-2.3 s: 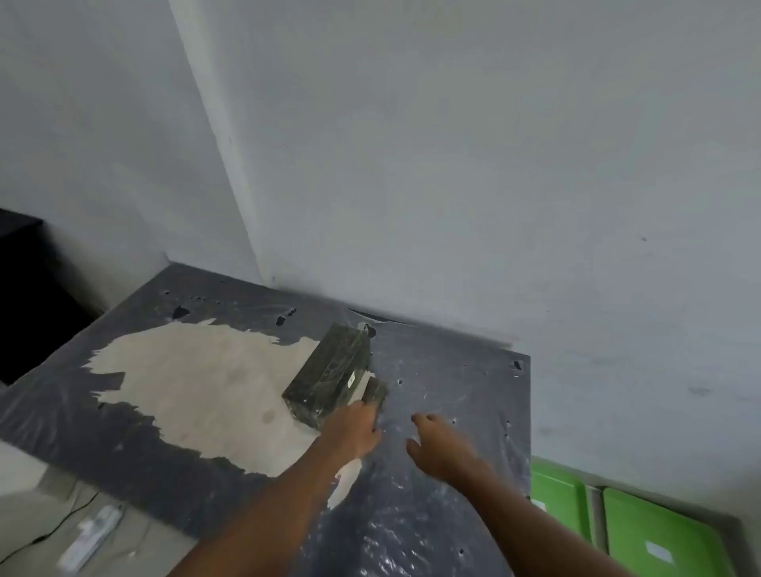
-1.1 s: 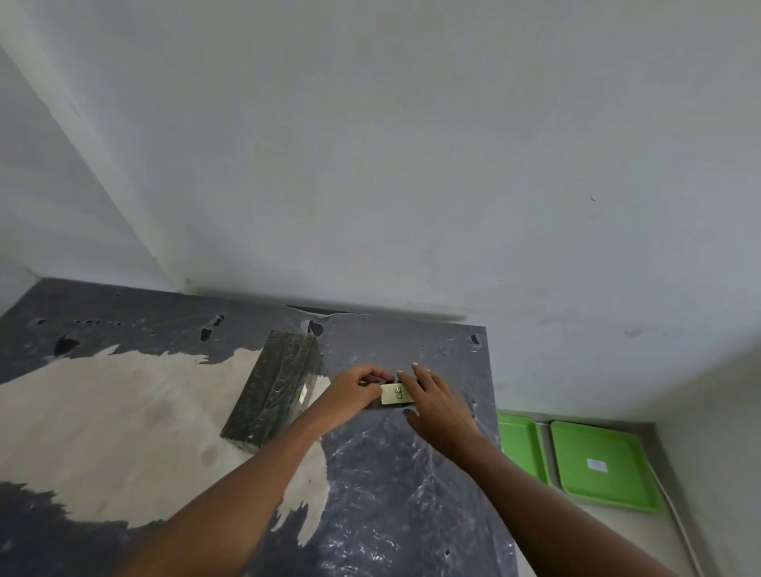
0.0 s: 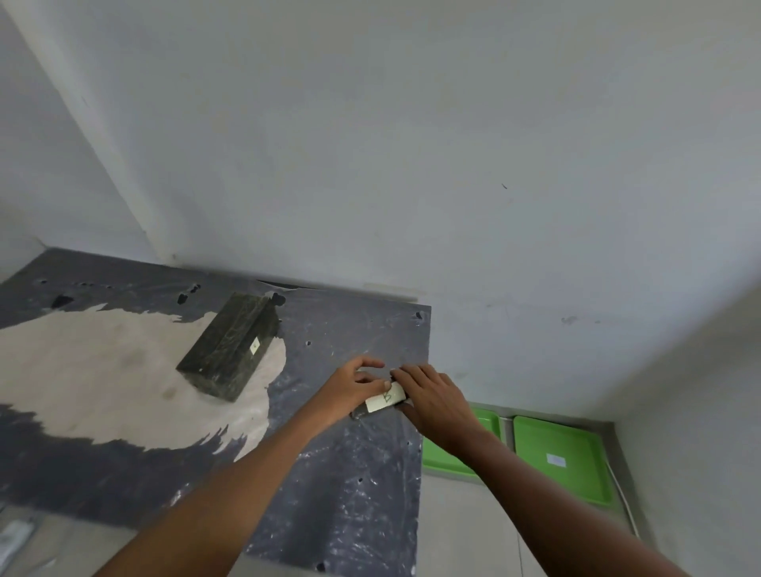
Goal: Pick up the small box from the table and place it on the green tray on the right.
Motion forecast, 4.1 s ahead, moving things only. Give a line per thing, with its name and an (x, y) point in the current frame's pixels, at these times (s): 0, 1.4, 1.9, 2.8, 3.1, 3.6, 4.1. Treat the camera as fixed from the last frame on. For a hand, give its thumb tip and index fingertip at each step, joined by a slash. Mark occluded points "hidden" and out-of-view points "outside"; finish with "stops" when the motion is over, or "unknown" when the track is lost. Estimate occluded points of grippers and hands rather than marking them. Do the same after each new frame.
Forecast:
small black box labeled B: (380, 400) (725, 545) (653, 503) (555, 464) (544, 442) (544, 437) (545, 436)
left hand: (389, 383)/(384, 367) (674, 536)/(680, 537) (617, 503)/(615, 489) (533, 471)/(534, 457) (521, 463)/(520, 449) (525, 461)/(524, 447) (529, 470)/(529, 454)
right hand: (395, 404)/(393, 372) outside/(739, 527) (673, 515)/(661, 490) (564, 471)/(560, 458) (554, 447)/(549, 435) (560, 445)/(555, 430) (563, 470)/(560, 452)

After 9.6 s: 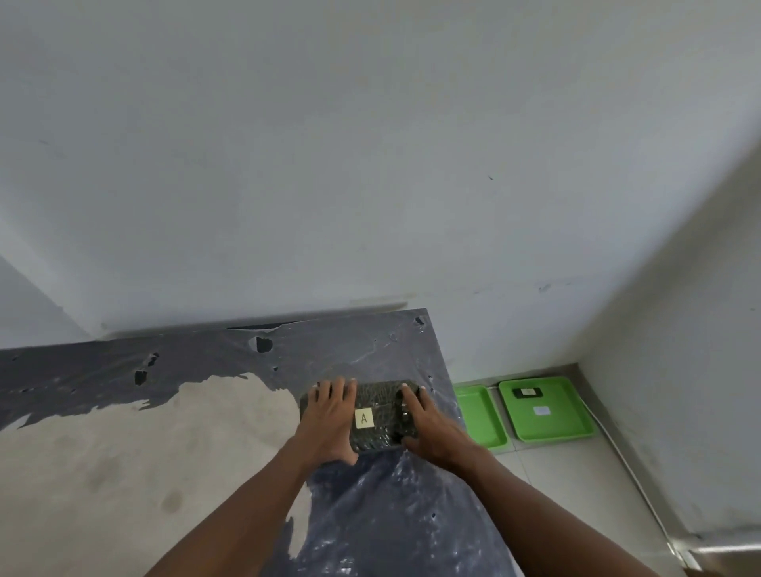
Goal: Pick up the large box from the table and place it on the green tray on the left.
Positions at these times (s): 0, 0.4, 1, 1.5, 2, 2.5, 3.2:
large black wrapped box labeled A: (363, 416) (454, 434) (586, 504) (643, 471) (558, 442) (494, 434) (464, 403)
left hand: (358, 455)/(352, 386) (451, 483)/(421, 405) (579, 548)/(535, 458) (638, 512)/(593, 437) (556, 468)/(529, 421) (490, 453)/(475, 415) (459, 420)/(451, 387)
right hand: (404, 441)/(406, 383) (491, 442)/(481, 392) (615, 507)/(599, 447) (672, 459)/(657, 430) (584, 435)/(576, 419) (519, 435)/(515, 424) (496, 418)/(493, 407)

